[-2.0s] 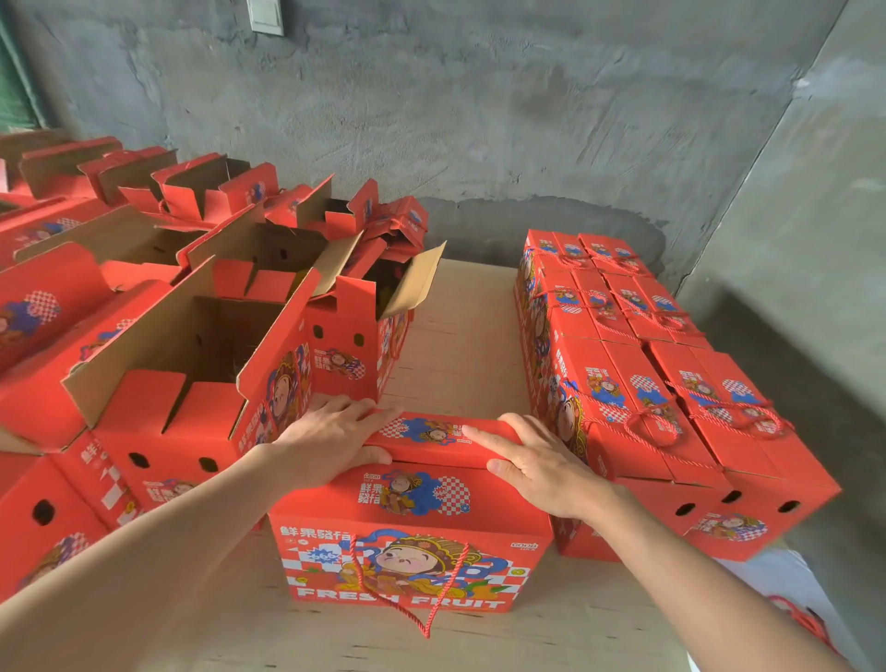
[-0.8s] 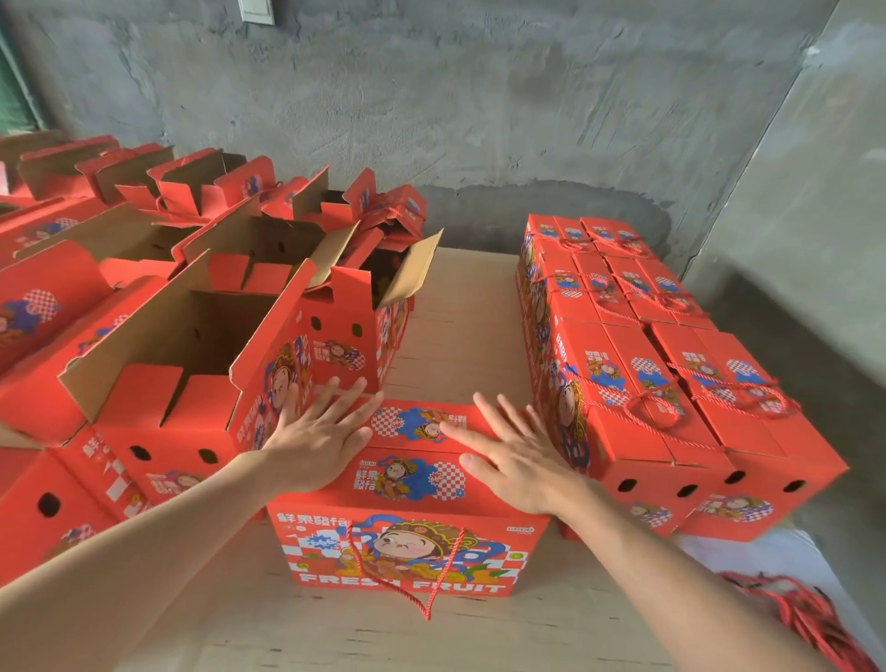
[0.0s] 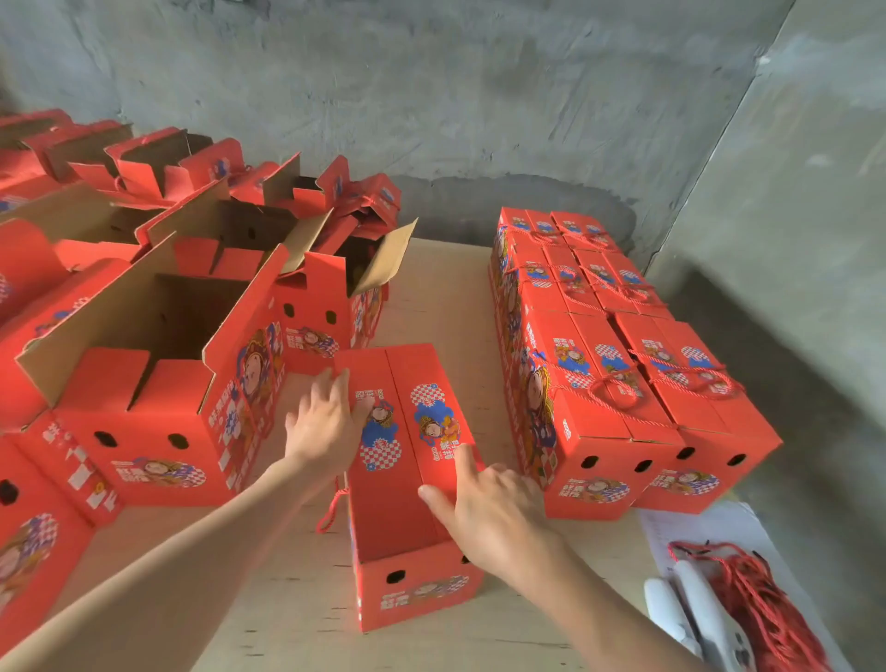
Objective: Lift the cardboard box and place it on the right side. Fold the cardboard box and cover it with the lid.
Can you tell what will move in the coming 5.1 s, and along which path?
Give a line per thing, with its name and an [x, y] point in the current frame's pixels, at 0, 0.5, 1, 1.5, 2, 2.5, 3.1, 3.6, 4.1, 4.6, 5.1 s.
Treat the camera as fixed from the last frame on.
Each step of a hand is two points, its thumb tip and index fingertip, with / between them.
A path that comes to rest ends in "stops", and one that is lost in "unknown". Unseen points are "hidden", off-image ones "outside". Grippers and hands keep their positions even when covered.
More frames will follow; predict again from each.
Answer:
red cardboard fruit box: [406, 478] [409, 484] [399, 509] [399, 478] [425, 427] [433, 402] [444, 348] [472, 275] [477, 245] stops
red cardboard fruit box: [339, 298] [339, 298] [339, 298] [339, 298] [339, 298] [339, 298] [343, 289] [345, 282] [349, 281] [350, 283] [369, 297]
left hand: [367, 392]/[343, 370] [339, 452]/[346, 485] [387, 328]/[356, 363] [341, 415]/[360, 398] [376, 362]/[384, 337] [401, 416]/[412, 391] [414, 366]/[417, 345] [401, 294]/[391, 267] [395, 291]/[393, 279] [370, 240]/[368, 242] [304, 283]/[316, 254]
right hand: [422, 478]/[456, 432] [461, 416]/[457, 426] [383, 364]/[358, 366] [406, 272]/[406, 280] [449, 208]/[451, 216] [459, 345]/[477, 348] [416, 388]/[431, 353] [449, 313]/[447, 271] [469, 258]/[457, 235] [360, 254]/[361, 286] [437, 305]/[423, 309]

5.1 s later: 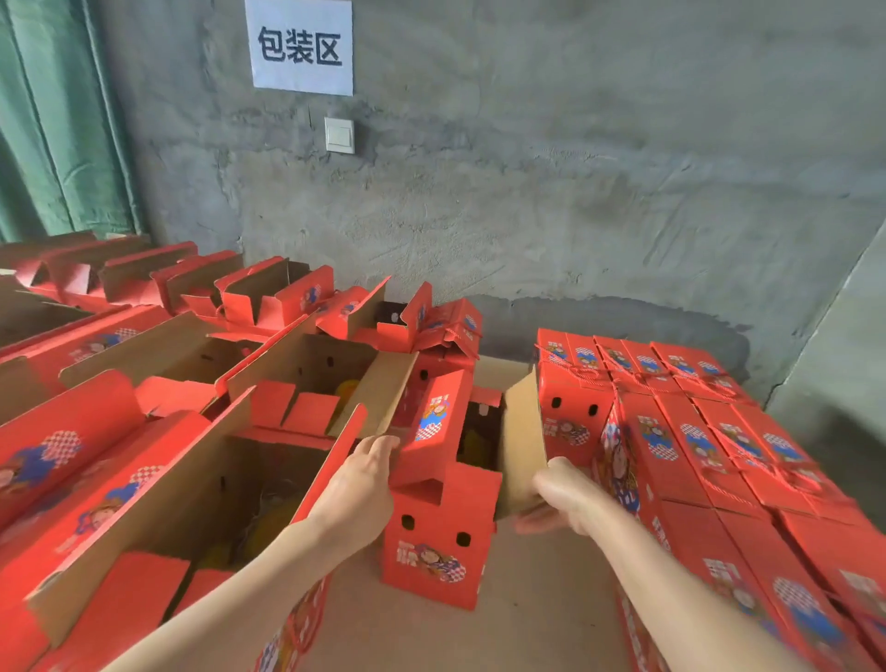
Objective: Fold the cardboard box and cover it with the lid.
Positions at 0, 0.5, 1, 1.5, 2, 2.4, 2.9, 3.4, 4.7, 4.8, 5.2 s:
red cardboard fruit box: [454, 478] [518, 572] [511, 574] [496, 638] outside outside outside outside outside outside outside
left hand: [381, 465]/[397, 425] [450, 560]/[457, 526] [387, 613]/[405, 571] [369, 648]/[387, 596] [366, 670]/[356, 594] [307, 616]/[297, 666] unknown
right hand: [539, 495]/[521, 498] [620, 623]/[614, 607] [535, 649]/[546, 635] outside outside outside unknown

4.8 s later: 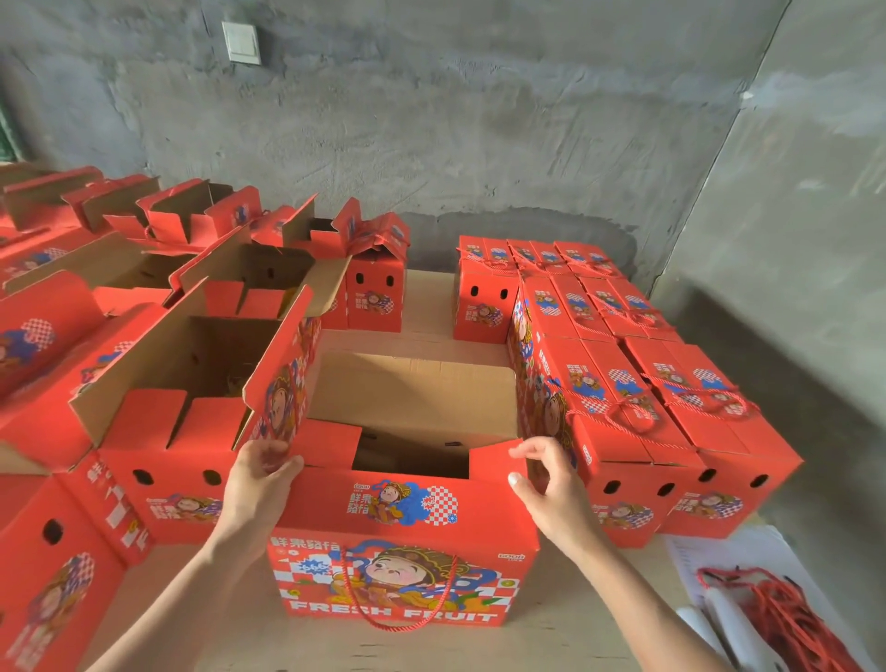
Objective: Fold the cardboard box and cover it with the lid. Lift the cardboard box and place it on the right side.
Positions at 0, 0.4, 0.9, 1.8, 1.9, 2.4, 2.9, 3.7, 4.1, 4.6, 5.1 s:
red cardboard fruit box: [404, 510] [408, 507] [408, 518] [402, 520] [401, 521] [401, 521] [405, 519] [407, 517] [410, 511] [432, 495] [437, 494]
left hand: [298, 453]/[287, 446] [296, 455]/[287, 420] [344, 473]/[312, 420] [343, 455]/[347, 404] [343, 455]/[347, 404] [351, 445]/[350, 406] [437, 471]/[454, 434] [346, 447]/[309, 418] [426, 515]/[413, 462] [388, 430]/[369, 429] [374, 466]/[381, 491]
right hand: [512, 473]/[514, 448] [503, 481]/[511, 427] [487, 494]/[489, 439] [496, 465]/[494, 429] [497, 465]/[495, 429] [495, 471]/[492, 432] [490, 484]/[479, 445] [483, 476]/[491, 419] [497, 462]/[490, 437] [467, 518]/[492, 483] [486, 430]/[493, 432]

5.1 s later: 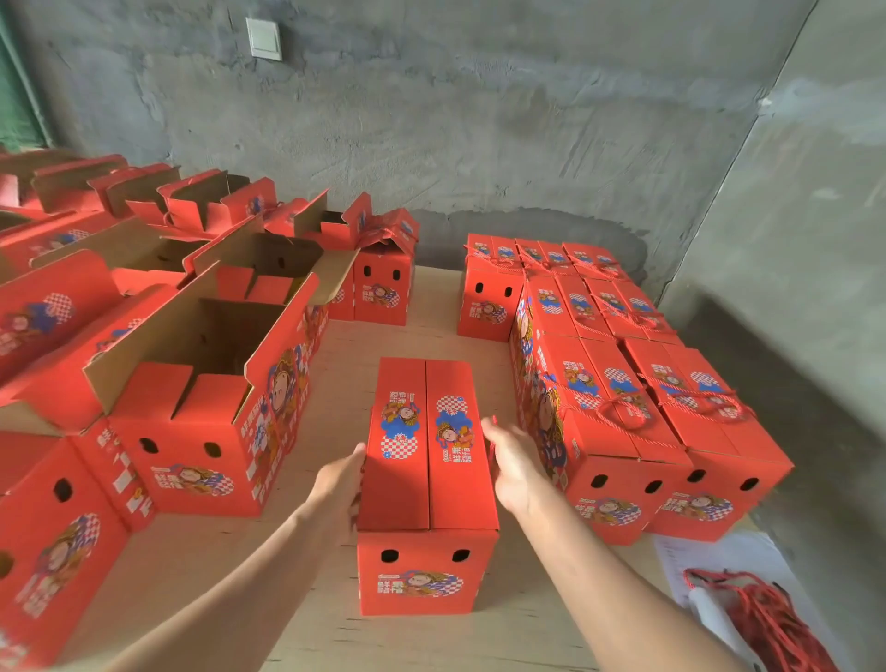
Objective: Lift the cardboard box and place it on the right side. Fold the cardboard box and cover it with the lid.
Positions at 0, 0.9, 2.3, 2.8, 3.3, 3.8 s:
red cardboard fruit box: [426, 478] [436, 448] [477, 421] [492, 351] [503, 326] [499, 326]
left hand: [366, 447]/[371, 471] [371, 385]/[379, 379] [434, 443]/[438, 416] [438, 364]/[433, 348] [339, 317]/[335, 296] [290, 312]/[287, 276]
right hand: [475, 417]/[484, 422] [429, 253]/[423, 252] [412, 494]/[438, 426] [469, 361]/[478, 328] [465, 349]/[466, 313] [404, 302]/[398, 280]

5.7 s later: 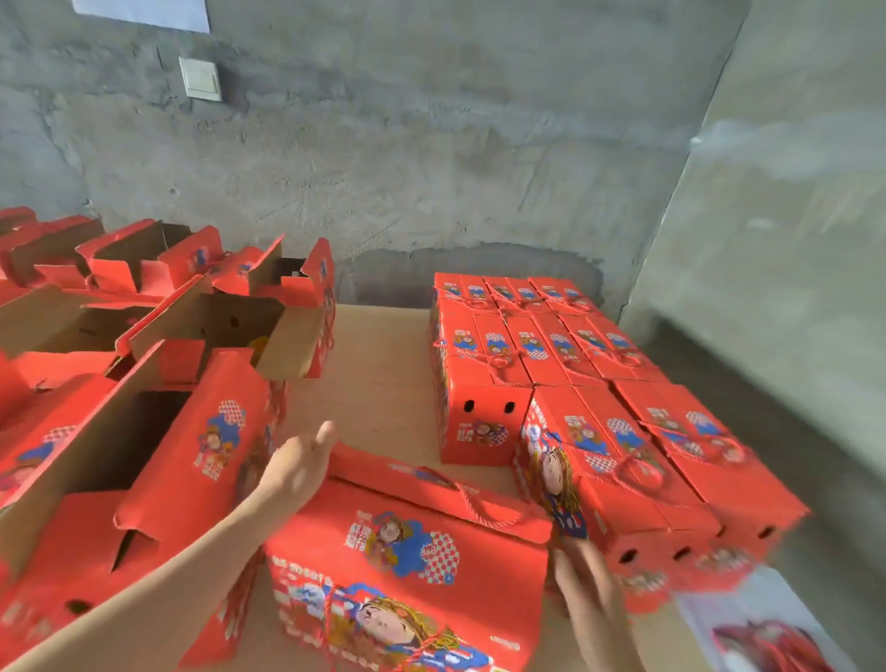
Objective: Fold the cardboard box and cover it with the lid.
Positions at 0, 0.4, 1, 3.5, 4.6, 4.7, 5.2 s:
red cardboard fruit box: [408, 568] [409, 568] [396, 594] [400, 590] stops
left hand: [327, 419]/[326, 458] [270, 509]/[303, 507] [276, 656]/outside [255, 503]/[277, 478] [273, 541]/[265, 518] [274, 545]/[259, 504] [313, 558]/[278, 501]

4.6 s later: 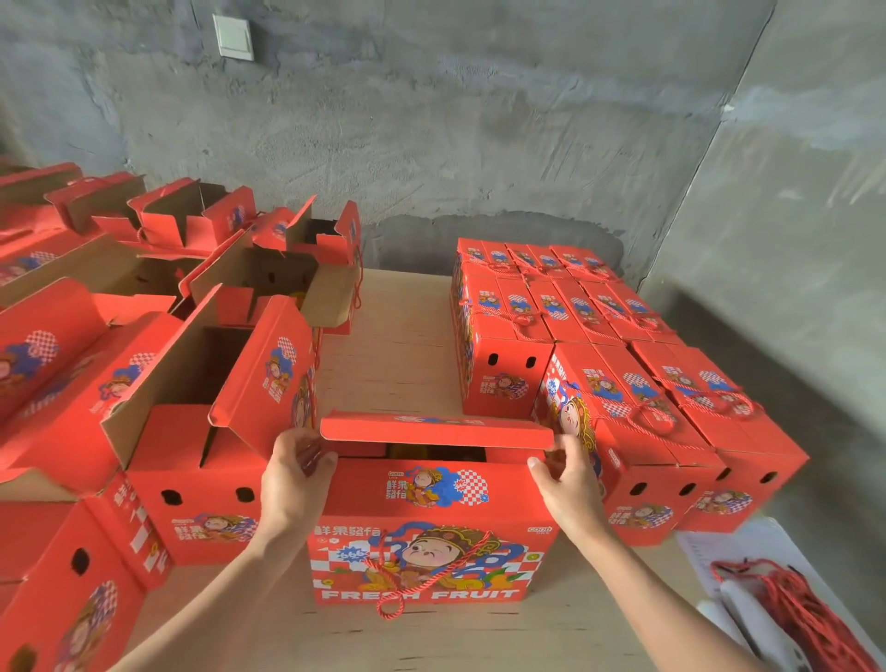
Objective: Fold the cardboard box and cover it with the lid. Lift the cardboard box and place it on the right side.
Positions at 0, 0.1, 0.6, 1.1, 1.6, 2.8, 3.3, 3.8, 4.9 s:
red cardboard fruit box: [432, 510] [432, 510] [433, 508] [432, 507] [431, 506] [431, 504] [436, 500] [458, 502] [463, 540]
left hand: [328, 454]/[321, 434] [328, 457]/[315, 423] [364, 467]/[331, 421] [385, 450]/[360, 405] [380, 448]/[383, 399] [377, 441]/[384, 404] [480, 524]/[463, 463] [423, 441]/[409, 405] [436, 346]/[442, 366]
right hand: [531, 458]/[541, 447] [532, 458]/[549, 425] [521, 476]/[510, 433] [519, 451]/[501, 425] [520, 452]/[501, 422] [502, 458]/[482, 427] [499, 448]/[481, 423] [495, 504]/[524, 471] [425, 402]/[409, 405]

